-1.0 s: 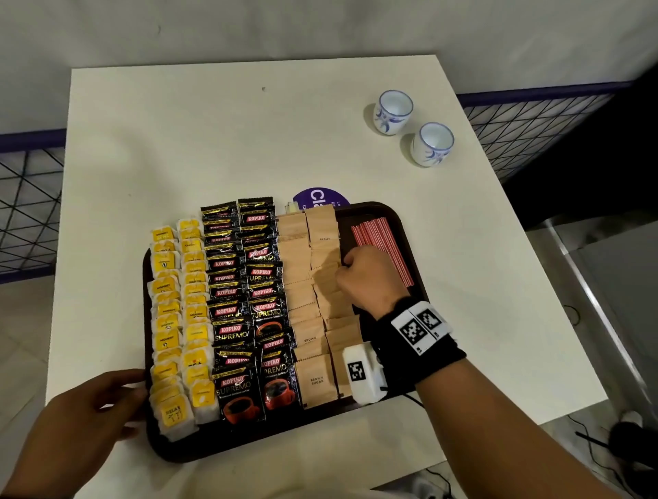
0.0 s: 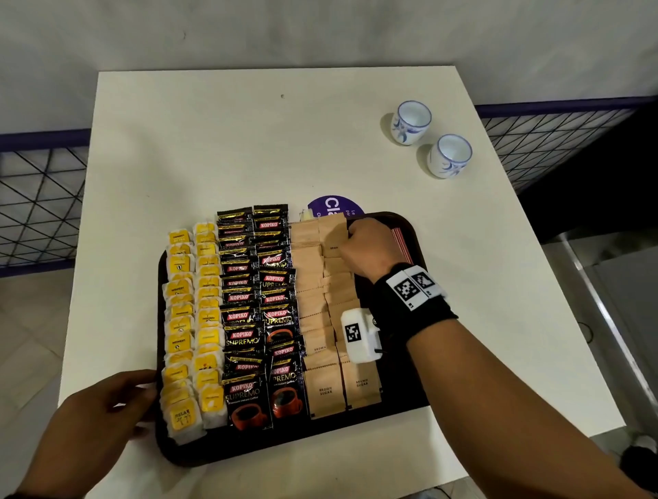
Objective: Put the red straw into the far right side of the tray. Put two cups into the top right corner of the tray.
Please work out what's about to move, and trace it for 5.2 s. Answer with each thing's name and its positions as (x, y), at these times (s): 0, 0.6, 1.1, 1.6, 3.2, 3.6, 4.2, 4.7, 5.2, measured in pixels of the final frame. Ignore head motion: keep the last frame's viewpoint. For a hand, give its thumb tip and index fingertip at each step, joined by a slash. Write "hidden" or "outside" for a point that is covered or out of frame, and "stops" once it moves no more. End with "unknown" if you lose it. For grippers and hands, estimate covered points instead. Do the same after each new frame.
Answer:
dark brown tray of sachets and straws: (299, 330) (306, 324) (308, 254) (303, 232) stops
blue and white cup: (410, 122) (410, 122) (410, 122) (410, 122) (412, 120) (413, 128) (424, 156) stops
left hand: (148, 393)/(161, 380) (155, 402)/(162, 384) (176, 312)/(178, 303) (176, 286)/(176, 276) (168, 292)/(165, 283) unknown
right hand: (345, 234)/(355, 251) (446, 339)/(442, 342) (436, 262)/(430, 266) (440, 216)/(449, 212) (413, 125)/(420, 93) (411, 134)/(407, 110) (418, 167)/(419, 139) (426, 169)/(431, 123) (465, 202)/(479, 196)

